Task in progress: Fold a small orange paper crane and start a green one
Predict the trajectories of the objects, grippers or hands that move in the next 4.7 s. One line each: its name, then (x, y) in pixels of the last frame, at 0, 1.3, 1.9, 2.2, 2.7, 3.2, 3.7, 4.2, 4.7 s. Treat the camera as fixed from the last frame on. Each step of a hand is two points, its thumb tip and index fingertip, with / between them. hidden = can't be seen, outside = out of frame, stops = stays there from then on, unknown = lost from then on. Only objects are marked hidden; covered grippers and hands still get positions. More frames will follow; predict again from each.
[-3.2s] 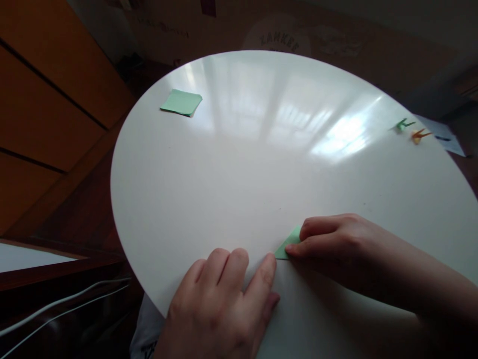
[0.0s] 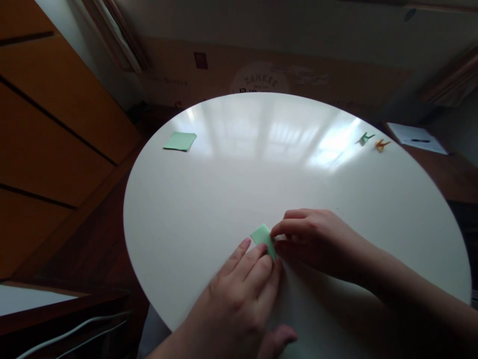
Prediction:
folded green origami paper: (264, 239) (255, 249) (263, 257) (267, 259) (266, 261) (277, 266) (280, 259) (278, 258) (283, 258)
left hand: (294, 331)/(282, 265) (272, 300)/(270, 257) (276, 314)/(274, 261) (276, 313)/(273, 261) (280, 317)/(273, 264) (307, 345)/(281, 274) (317, 340)/(289, 271) (317, 337)/(287, 268) (319, 336)/(288, 269)
right hand: (280, 241)/(273, 243) (269, 245)/(271, 258) (280, 257)/(269, 261) (294, 261)/(286, 271) (289, 248)/(284, 248) (284, 255)/(307, 263) (285, 252)/(309, 261) (282, 246)/(301, 256) (286, 235)/(304, 245)

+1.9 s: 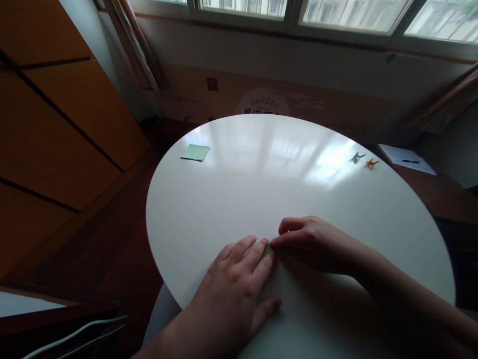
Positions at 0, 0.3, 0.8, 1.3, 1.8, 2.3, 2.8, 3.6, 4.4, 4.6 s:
folded green origami paper: (267, 250) (270, 252) (270, 253) (280, 258) (282, 253) (281, 252) (285, 252) (285, 252) (279, 261) (280, 260)
left hand: (279, 299)/(277, 254) (278, 298)/(276, 254) (282, 300)/(276, 256) (305, 324)/(283, 264) (314, 321)/(290, 263) (315, 318)/(288, 260) (316, 317)/(290, 261) (317, 318)/(290, 263) (320, 342)/(289, 275) (317, 341)/(288, 277)
right hand: (283, 250)/(273, 254) (295, 254)/(288, 264) (290, 242)/(286, 242) (285, 249)/(306, 255) (287, 248)/(308, 254) (284, 242)/(301, 250) (288, 233)/(303, 242) (287, 231)/(303, 241) (280, 248)/(298, 257) (278, 253)/(298, 261)

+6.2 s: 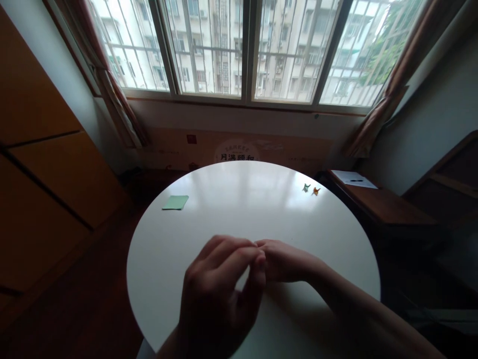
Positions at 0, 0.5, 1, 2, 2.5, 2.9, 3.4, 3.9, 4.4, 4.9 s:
folded green origami paper: (251, 243) (248, 219) (248, 211) (245, 215) (246, 217) (243, 222) (240, 224) (243, 228) (244, 238) (248, 238)
left hand: (257, 254)/(265, 259) (223, 197)/(222, 210) (245, 220)/(245, 227) (244, 215)/(241, 222) (245, 215)/(243, 223) (244, 216)/(243, 224) (245, 215)/(242, 225) (247, 222)/(245, 229) (248, 228)/(249, 227) (245, 231)/(251, 231)

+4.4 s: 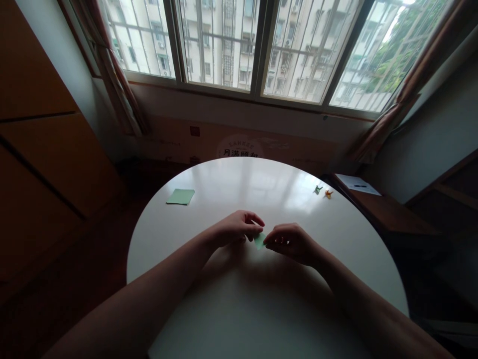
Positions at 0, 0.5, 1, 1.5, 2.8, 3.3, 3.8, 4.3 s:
folded green origami paper: (260, 240) (263, 240) (265, 238) (265, 240) (274, 245) stops
left hand: (265, 230)/(264, 228) (260, 233)/(265, 233) (256, 282)/(258, 278) (285, 287)/(285, 271) (281, 280)/(287, 270) (279, 277)/(282, 266) unknown
right hand: (266, 247)/(265, 246) (268, 250)/(265, 249) (270, 248)/(268, 248) (269, 242)/(268, 245) (278, 246)/(283, 248) (276, 245)/(283, 247) stops

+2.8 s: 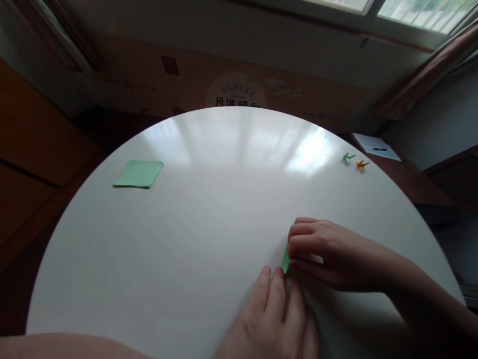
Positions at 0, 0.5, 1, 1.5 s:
right hand: (294, 264)/(304, 271) (291, 261)/(302, 266) (292, 257)/(307, 263) (291, 254)/(307, 261)

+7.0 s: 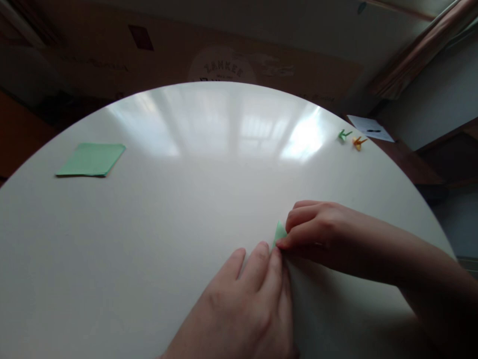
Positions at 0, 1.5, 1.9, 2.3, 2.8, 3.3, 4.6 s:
folded green origami paper: (280, 236) (287, 246) (278, 249) (270, 253) (267, 248) (271, 249) (279, 229)
left hand: (294, 326)/(292, 276) (276, 269)/(282, 261) (260, 264)/(267, 273) (240, 245)/(263, 248) (247, 250)/(259, 253) (252, 249)/(251, 260) (271, 237)/(271, 232)

